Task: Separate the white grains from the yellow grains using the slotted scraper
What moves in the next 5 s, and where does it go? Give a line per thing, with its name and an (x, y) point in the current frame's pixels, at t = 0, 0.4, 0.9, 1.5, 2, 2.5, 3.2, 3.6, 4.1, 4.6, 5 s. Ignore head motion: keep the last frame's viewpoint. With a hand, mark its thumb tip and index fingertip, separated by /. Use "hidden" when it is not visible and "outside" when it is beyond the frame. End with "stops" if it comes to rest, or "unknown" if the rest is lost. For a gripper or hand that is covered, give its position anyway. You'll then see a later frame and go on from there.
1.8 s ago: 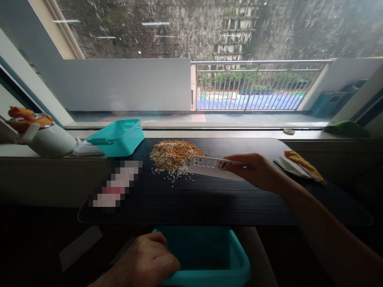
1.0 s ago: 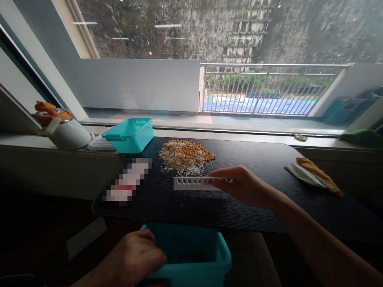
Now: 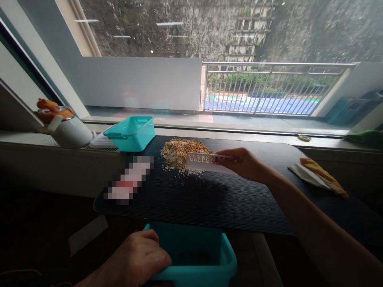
white slotted scraper: (211, 162) (207, 163) (206, 170) (203, 174) (196, 214) (206, 159) (208, 163) (212, 165) (212, 167) (210, 169) (210, 174)
teal plastic bin: (190, 256) (190, 255) (190, 256) (188, 256) (182, 257) (180, 254) (182, 255) (184, 256) stops
left hand: (175, 279)/(162, 280) (176, 279)/(163, 280) (167, 284)/(159, 283) (160, 282)/(157, 282) (160, 284)/(153, 282) (155, 283)/(149, 286) (156, 285)/outside (157, 284)/(151, 286) outside stops
right hand: (217, 160)/(210, 158) (213, 162)/(207, 159) (213, 170)/(205, 166) (212, 175)/(204, 172) (210, 206)/(200, 208) (210, 158)/(205, 157) (211, 161)/(206, 159) (215, 161)/(210, 160) (216, 163)/(211, 161) (213, 166)/(207, 164) (213, 169)/(207, 166)

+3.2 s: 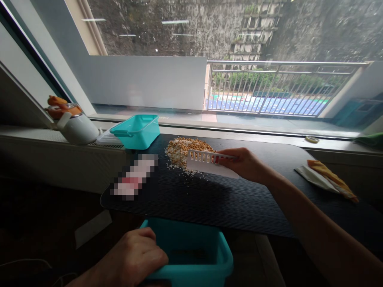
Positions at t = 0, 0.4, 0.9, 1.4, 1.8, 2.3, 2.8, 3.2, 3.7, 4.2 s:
white slotted scraper: (212, 163) (217, 164) (217, 166) (214, 168) (215, 173) (204, 182) (198, 173) (208, 161) (207, 167) (207, 172)
teal plastic bin: (186, 253) (187, 253) (187, 254) (188, 254) (189, 255) (187, 256) (171, 254) (178, 251) stops
left hand: (160, 280)/(156, 282) (161, 279)/(155, 281) (163, 283)/(155, 283) (162, 282)/(155, 282) (162, 283)/(154, 284) outside/(151, 285) (146, 285)/(138, 285) (153, 281)/(147, 284) (152, 282)/(152, 279) (151, 283)/(145, 283)
right hand: (216, 160)/(211, 158) (220, 160)/(214, 159) (221, 163)/(216, 161) (218, 165)/(212, 163) (218, 169)/(212, 166) (210, 180)/(202, 176) (206, 175)/(197, 172) (209, 159)/(205, 158) (209, 165)/(205, 165) (211, 166)/(206, 167)

